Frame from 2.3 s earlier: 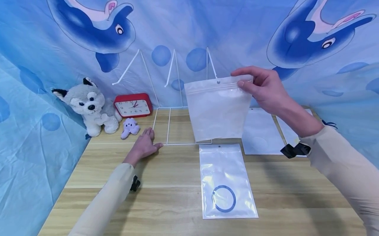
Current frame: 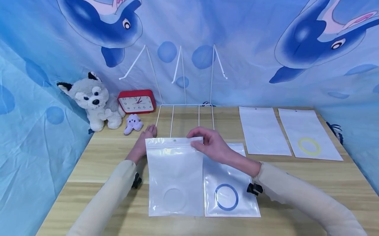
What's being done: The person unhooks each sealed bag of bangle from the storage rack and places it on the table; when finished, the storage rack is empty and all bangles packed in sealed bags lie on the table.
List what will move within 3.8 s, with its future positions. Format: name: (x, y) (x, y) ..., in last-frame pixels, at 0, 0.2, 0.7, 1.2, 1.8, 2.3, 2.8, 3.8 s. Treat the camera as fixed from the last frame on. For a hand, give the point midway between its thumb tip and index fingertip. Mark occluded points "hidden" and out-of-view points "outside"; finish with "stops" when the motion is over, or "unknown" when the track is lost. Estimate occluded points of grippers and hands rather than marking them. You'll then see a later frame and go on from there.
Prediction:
white sealed bag with pale bangle: (175, 177) (177, 177) (177, 180) (177, 188) (178, 188) (179, 187) (179, 183) (180, 182)
right hand: (186, 142) (188, 142) (189, 147) (188, 154) (189, 155) (189, 151) (189, 149) (190, 147)

